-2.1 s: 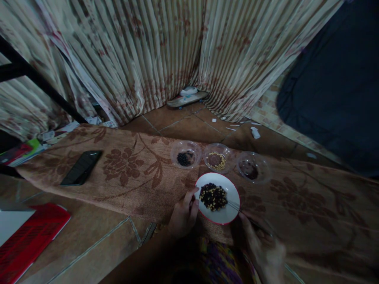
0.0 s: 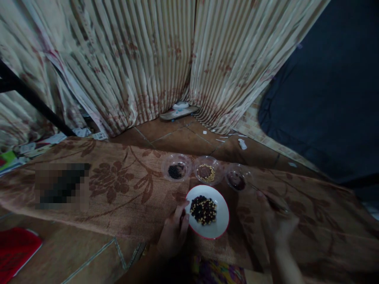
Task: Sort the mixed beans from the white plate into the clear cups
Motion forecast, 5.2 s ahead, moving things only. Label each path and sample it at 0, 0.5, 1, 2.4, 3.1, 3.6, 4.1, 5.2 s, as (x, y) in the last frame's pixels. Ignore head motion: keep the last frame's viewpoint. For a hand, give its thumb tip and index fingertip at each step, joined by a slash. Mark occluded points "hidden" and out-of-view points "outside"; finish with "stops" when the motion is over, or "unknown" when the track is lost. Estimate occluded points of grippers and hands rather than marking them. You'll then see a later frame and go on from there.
metal chopsticks: (265, 194) (239, 224) (236, 226) (259, 208) (236, 225) (236, 226) (241, 226) (234, 230)
right hand: (260, 193)/(260, 193) (235, 226)/(235, 224) (231, 227)/(230, 226) (251, 205)/(253, 206) (231, 225)/(230, 226) (231, 227)/(229, 227) (238, 226)/(237, 226) (232, 235)/(229, 232)

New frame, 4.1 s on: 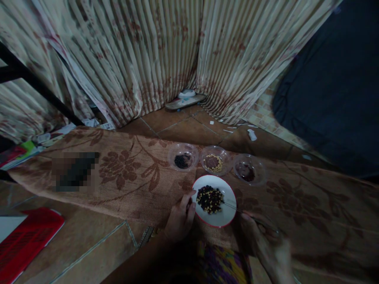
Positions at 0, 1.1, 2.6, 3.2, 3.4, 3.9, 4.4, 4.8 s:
metal chopsticks: (249, 217) (242, 220) (243, 219) (289, 190) (285, 193) (244, 219) stops
right hand: (246, 217)/(244, 217) (239, 225)/(235, 222) (239, 219)/(236, 218) (283, 189)/(283, 191) (278, 189)/(278, 191) (239, 220)/(235, 216) stops

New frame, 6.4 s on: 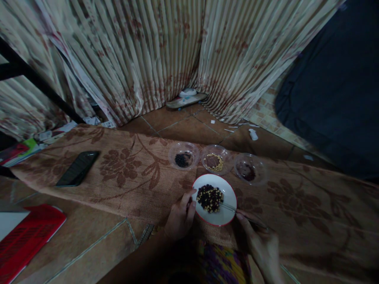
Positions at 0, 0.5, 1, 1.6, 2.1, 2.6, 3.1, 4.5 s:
metal chopsticks: (243, 216) (244, 217) (290, 186) (245, 218) (239, 215) stops
right hand: (238, 215)/(236, 213) (239, 215)/(238, 214) (283, 184)/(282, 186) (240, 217)/(239, 216) (233, 214)/(233, 213) stops

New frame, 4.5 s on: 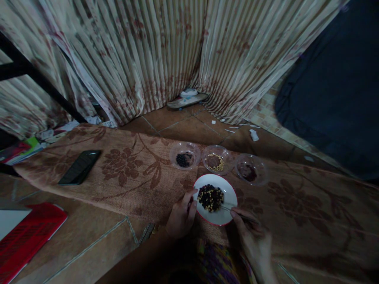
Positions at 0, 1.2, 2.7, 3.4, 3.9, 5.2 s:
metal chopsticks: (239, 214) (238, 214) (238, 213) (238, 214) hidden (249, 212)

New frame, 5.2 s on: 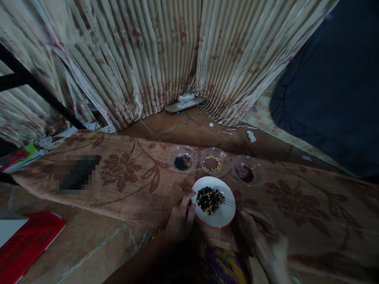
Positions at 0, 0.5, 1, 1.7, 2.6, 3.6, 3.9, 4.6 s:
metal chopsticks: (247, 214) (245, 212) (245, 213) (241, 219) (252, 210) (248, 218) (243, 215) (245, 216)
right hand: (242, 214)/(241, 213) (240, 213)/(239, 212) (240, 214)/(239, 214) (236, 218)/(235, 217) (246, 208)/(248, 208) (244, 217)/(245, 217) (240, 215)/(238, 215) (241, 214)/(242, 214)

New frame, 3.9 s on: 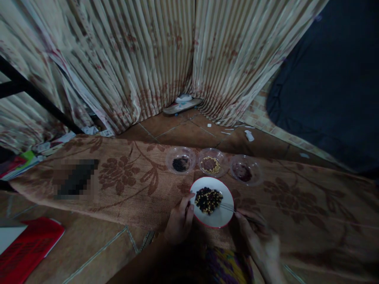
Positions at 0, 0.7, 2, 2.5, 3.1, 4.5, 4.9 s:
metal chopsticks: (242, 215) (243, 215) (241, 216) (241, 216) (243, 212) (249, 183) (243, 206)
right hand: (238, 214)/(237, 214) (239, 213)/(241, 213) (238, 216)/(238, 215) (237, 213)/(236, 214) (237, 211)/(238, 210) (242, 180)/(242, 180) (239, 207)/(238, 206)

